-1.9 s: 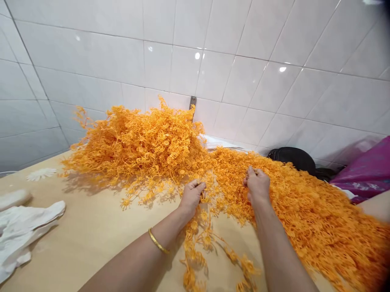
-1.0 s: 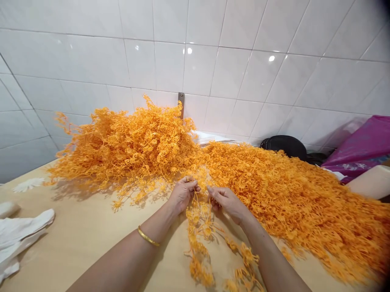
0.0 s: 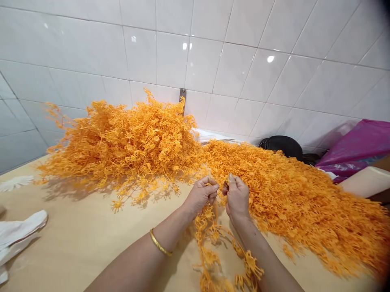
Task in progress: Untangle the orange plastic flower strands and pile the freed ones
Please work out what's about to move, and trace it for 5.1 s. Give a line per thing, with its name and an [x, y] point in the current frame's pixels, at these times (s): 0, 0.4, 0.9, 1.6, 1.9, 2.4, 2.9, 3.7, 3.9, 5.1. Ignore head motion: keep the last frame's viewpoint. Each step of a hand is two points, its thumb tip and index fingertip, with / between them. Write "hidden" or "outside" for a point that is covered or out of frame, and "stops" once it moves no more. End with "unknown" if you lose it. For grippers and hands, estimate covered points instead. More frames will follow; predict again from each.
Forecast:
orange plastic flower strand: [210, 235] [205, 233] [205, 222] [203, 229] [200, 222] [204, 232] [206, 224] [205, 222] [204, 226] [207, 236]
left hand: [221, 186]/[213, 188] [202, 178]/[196, 180] [208, 182]/[202, 185] [217, 188]/[214, 190] [203, 182]/[204, 181] [196, 170]/[208, 179] [203, 176]/[207, 177] [215, 193]/[214, 189] [216, 189]/[213, 191] [208, 188]/[205, 197]
right hand: [235, 172]/[235, 184] [228, 178]/[229, 172] [212, 185]/[214, 194] [226, 176]/[225, 187] [246, 175]/[244, 169] [199, 197]/[193, 189] [208, 187]/[205, 187] [215, 184]/[215, 182] [212, 186]/[211, 179] [215, 186]/[211, 193]

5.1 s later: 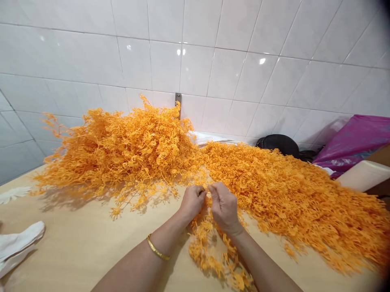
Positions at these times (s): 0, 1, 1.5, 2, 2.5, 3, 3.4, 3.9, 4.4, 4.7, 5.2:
orange plastic flower strand: [207, 239] [202, 230] [205, 211] [203, 222] [216, 210] [206, 206] [208, 172] [214, 170] [207, 174] [209, 177] [211, 175]
left hand: [207, 190]/[205, 199] [198, 178]/[201, 180] [191, 174]/[194, 176] [199, 178]/[202, 180] [194, 174]/[195, 181] [195, 178]/[196, 177] [189, 145]/[192, 143] [202, 147]/[204, 147] [197, 152]/[197, 153] [205, 156]/[201, 155] [210, 160]/[207, 155]
right hand: [213, 188]/[209, 195] [204, 194]/[205, 201] [218, 186]/[220, 194] [207, 192]/[202, 192] [226, 181]/[226, 183] [215, 187]/[215, 190] [231, 146]/[226, 152] [238, 139]/[233, 152] [215, 154]/[217, 166] [212, 157]/[215, 163] [214, 153]/[215, 157]

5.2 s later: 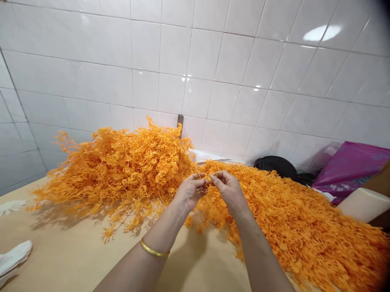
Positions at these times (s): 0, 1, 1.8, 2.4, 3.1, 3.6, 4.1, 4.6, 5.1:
orange plastic flower strand: [207, 197] [209, 201] [205, 201] [211, 202] [205, 200] [198, 191] [200, 190] [190, 184] [193, 188]
left hand: [206, 181]/[204, 176] [218, 189]/[216, 191] [201, 177]/[201, 179] [216, 192]/[213, 192] [210, 186]/[207, 187] [196, 180]/[198, 179] [197, 181]/[198, 181] [184, 176]/[186, 176] [186, 179]/[188, 180]
right hand: [211, 175]/[212, 179] [210, 178]/[213, 184] [227, 170]/[225, 171] [218, 173]/[221, 180] [203, 182]/[210, 190] [230, 176]/[232, 174] [215, 178]/[218, 186] [203, 187]/[205, 191] [218, 183]/[220, 184]

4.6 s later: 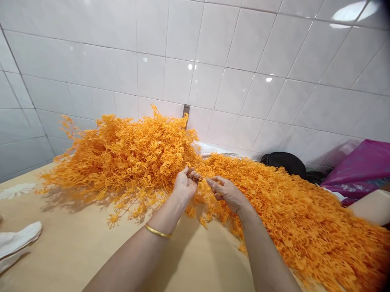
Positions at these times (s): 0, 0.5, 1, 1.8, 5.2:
orange plastic flower strand: [195, 176] [198, 180] [199, 183] [200, 176] hidden
right hand: [208, 180]/[211, 184] [224, 177]/[226, 178] [203, 189]/[205, 192] [222, 187]/[218, 176] [250, 240]/[239, 219]

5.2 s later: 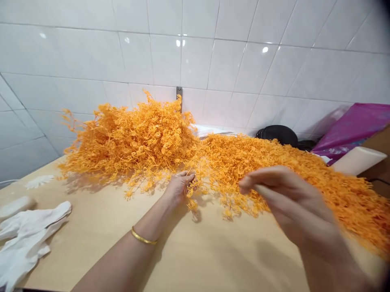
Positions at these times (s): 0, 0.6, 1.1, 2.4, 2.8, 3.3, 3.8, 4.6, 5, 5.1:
orange plastic flower strand: [198, 188] [169, 170] hidden [207, 217] [209, 215] [208, 208] [204, 209] [200, 211] [201, 225] [194, 228]
left hand: [197, 176]/[195, 175] [157, 156]/[157, 156] unknown
right hand: [239, 187]/[231, 176] [217, 180]/[216, 175] [201, 182]/[199, 179] [205, 172]/[207, 176] [205, 170]/[208, 174] [217, 166]/[217, 165] [199, 179]/[198, 179] [200, 177]/[200, 182] [211, 168]/[213, 175] [222, 166]/[223, 172]

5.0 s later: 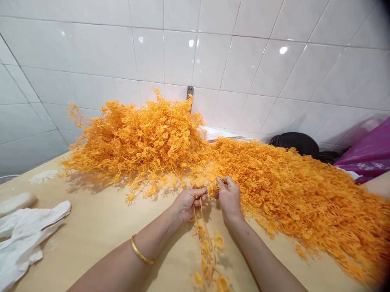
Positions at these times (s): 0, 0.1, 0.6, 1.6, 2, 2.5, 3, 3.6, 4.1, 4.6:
orange plastic flower strand: [207, 243] [199, 248] [195, 247] [193, 253] [193, 254] [192, 253] [190, 253] [191, 247] [206, 195] [214, 185]
left hand: [207, 190]/[204, 194] [205, 189]/[201, 194] [206, 189]/[201, 191] [212, 195]/[204, 198] [215, 199]/[204, 201] [218, 199]/[210, 202] [213, 202]/[208, 203] [206, 189]/[203, 193] [186, 155]/[195, 161] [206, 177]/[206, 180]
right hand: [221, 178]/[222, 185] [234, 175]/[235, 183] [211, 186]/[212, 187] [219, 182]/[221, 182] [242, 174]/[239, 176] [222, 178]/[224, 189] [210, 188]/[209, 189] [227, 180]/[237, 171] [208, 196]/[204, 190] [217, 188]/[219, 175]

